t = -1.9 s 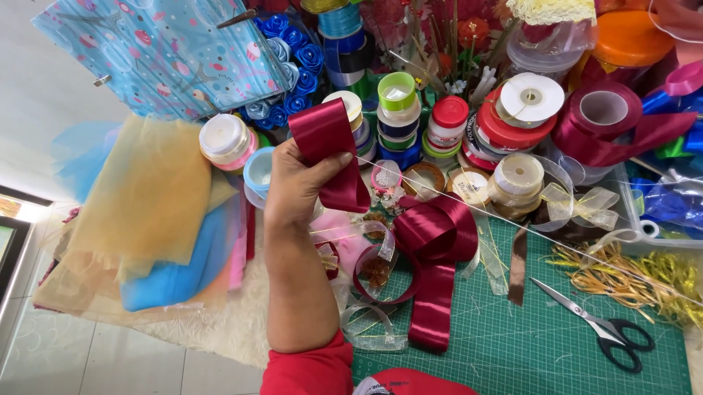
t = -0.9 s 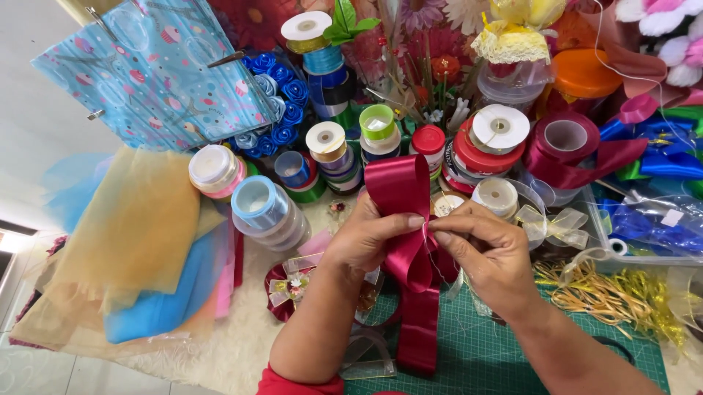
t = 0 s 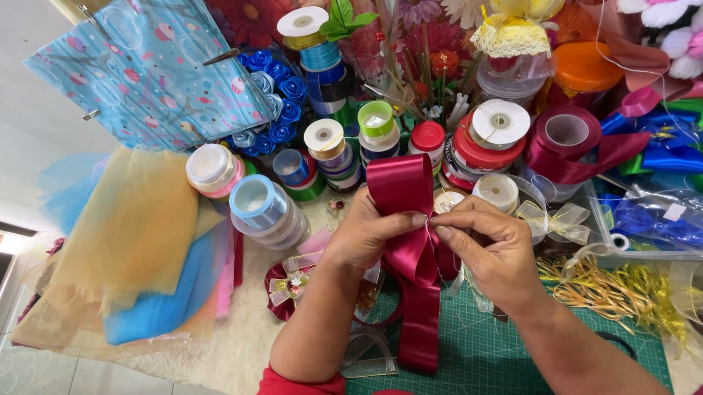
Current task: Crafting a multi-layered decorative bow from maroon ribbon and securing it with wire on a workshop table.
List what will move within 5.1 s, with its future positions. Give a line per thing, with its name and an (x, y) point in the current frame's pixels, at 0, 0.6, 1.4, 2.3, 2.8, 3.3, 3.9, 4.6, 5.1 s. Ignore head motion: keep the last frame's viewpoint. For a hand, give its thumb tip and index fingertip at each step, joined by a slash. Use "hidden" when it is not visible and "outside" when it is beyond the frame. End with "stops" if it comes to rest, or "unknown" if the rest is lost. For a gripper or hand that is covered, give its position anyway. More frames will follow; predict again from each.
folded maroon satin ribbon bow: (405, 212) (409, 213) (418, 207) (323, 181) (256, 181) (273, 176) (407, 216) stops
left hand: (430, 223)/(422, 190) (433, 224)/(426, 194) (437, 210)/(431, 189) (343, 185)/(331, 167) (279, 178)/(263, 170) (301, 175)/(284, 164) (419, 222)/(420, 198) stops
right hand: (436, 228)/(428, 222) (438, 227)/(430, 223) (448, 217)/(450, 205) unknown

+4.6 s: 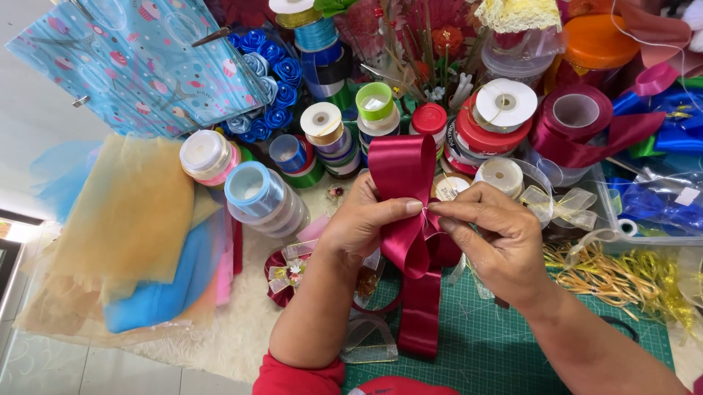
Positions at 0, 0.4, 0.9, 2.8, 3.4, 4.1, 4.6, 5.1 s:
folded maroon satin ribbon bow: (404, 200) (406, 201) (416, 194) (282, 160) (422, 203) (440, 188) (441, 188) (449, 190)
needle with thin white thread: (426, 213) (428, 214) (443, 203) hidden hidden hidden hidden hidden
left hand: (419, 206)/(420, 183) (422, 207)/(423, 184) (440, 201)/(431, 181) (310, 157)/(290, 147) (444, 203)/(434, 175) (431, 194)/(426, 174) (424, 195)/(420, 175) (438, 199)/(433, 179)
right hand: (442, 220)/(432, 207) (441, 219)/(435, 207) (452, 204)/(452, 194) outside (444, 204)/(440, 196) (456, 197)/(458, 194) (459, 194)/(461, 192) (448, 195)/(451, 191)

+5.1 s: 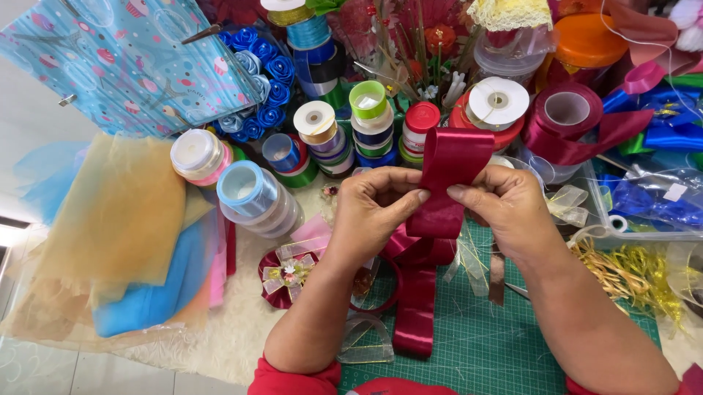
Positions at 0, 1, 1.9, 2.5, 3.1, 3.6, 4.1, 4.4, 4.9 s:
folded maroon satin ribbon bow: (445, 184) (427, 181) (430, 197) (431, 198) (440, 205) (434, 204) stops
needle with thin white thread: hidden (462, 179) (449, 209) stops
left hand: (434, 193)/(429, 173) (410, 186)/(410, 174) (411, 195)/(415, 183) (412, 196)/(416, 186) (426, 214)/(430, 203) (420, 204)/(425, 194) (416, 197)/(423, 180) stops
right hand: (444, 189)/(447, 185) (487, 175)/(469, 175) (459, 216)/(447, 206) (457, 215)/(447, 207) (454, 212)/(447, 204) (457, 218)/(443, 202) (454, 223)/(447, 220) (452, 223)/(447, 222) (453, 219)/(443, 209)

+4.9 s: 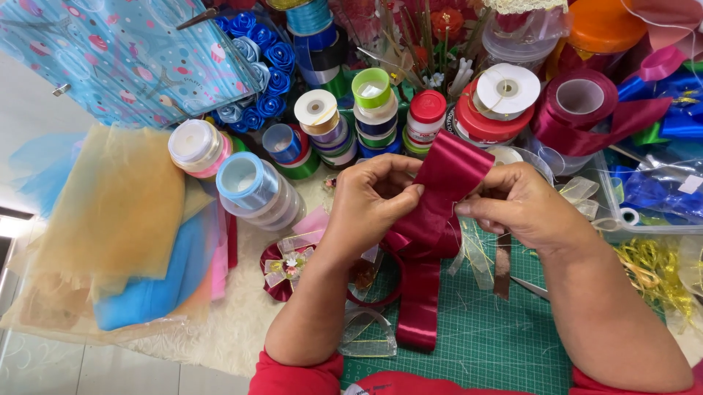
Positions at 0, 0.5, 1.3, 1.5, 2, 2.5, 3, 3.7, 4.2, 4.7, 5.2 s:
folded maroon satin ribbon bow: (439, 192) (450, 196) (443, 196) (443, 197) (443, 195) (442, 193) (441, 192) (445, 191) (444, 192) (447, 188) (454, 192)
left hand: (421, 188)/(429, 170) (437, 206)/(446, 185) (425, 193)/(433, 172) (425, 194)/(433, 171) (426, 192)/(433, 169) (426, 188)/(434, 167) (424, 186)/(431, 166) (434, 190)/(435, 165) (429, 190)/(433, 168) (432, 195)/(440, 178) (439, 204)/(452, 189)
right hand: (458, 212)/(447, 201) (466, 209)/(452, 198) (461, 214)/(447, 200) (461, 215)/(448, 204) (456, 213)/(444, 204) (455, 213)/(453, 215) (456, 212)/(443, 204) (453, 208)/(442, 185) (454, 202)/(446, 181) (458, 203)/(456, 193) (451, 205)/(447, 194)

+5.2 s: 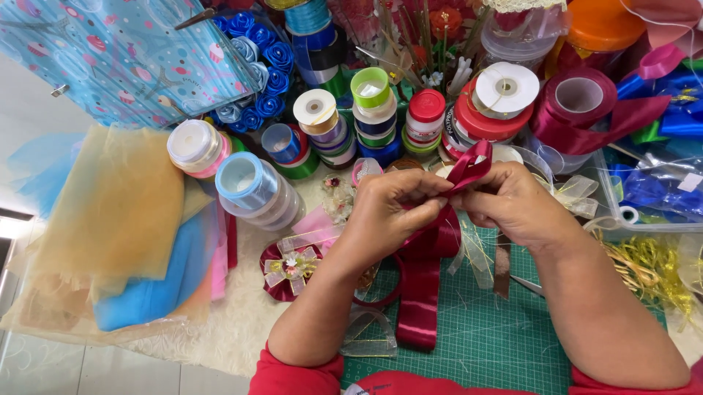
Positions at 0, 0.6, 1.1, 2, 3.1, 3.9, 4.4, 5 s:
left hand: (439, 201)/(452, 186) (426, 190)/(432, 167) (434, 190)/(438, 168) (437, 193)/(448, 176) (439, 191)/(445, 169) (438, 191)/(450, 179) (439, 189)/(450, 177) (438, 188)/(447, 170)
right hand: (451, 202)/(447, 192) (455, 207)/(444, 183) (455, 209)/(443, 178) (453, 200)/(450, 181) (454, 208)/(456, 192) (451, 198)/(465, 193) stops

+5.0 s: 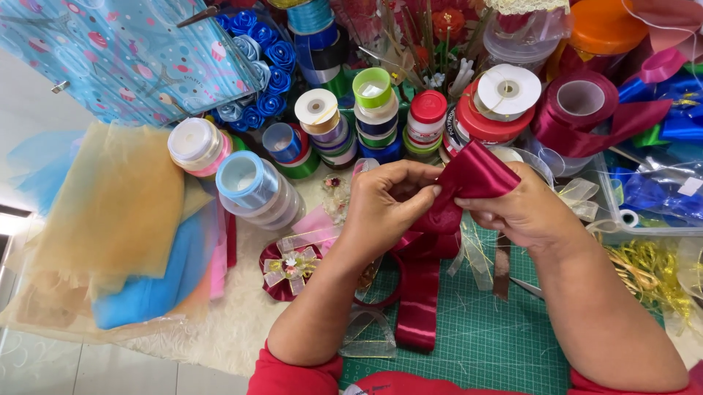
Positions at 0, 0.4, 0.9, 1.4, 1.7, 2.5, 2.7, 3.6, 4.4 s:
left hand: (439, 190)/(448, 172) (440, 190)/(444, 170) (441, 191)/(444, 166) (447, 190)/(457, 163) (438, 189)/(439, 156) (443, 190)/(441, 154) (443, 191)/(439, 154) (441, 187)/(436, 146) (442, 189)/(436, 147)

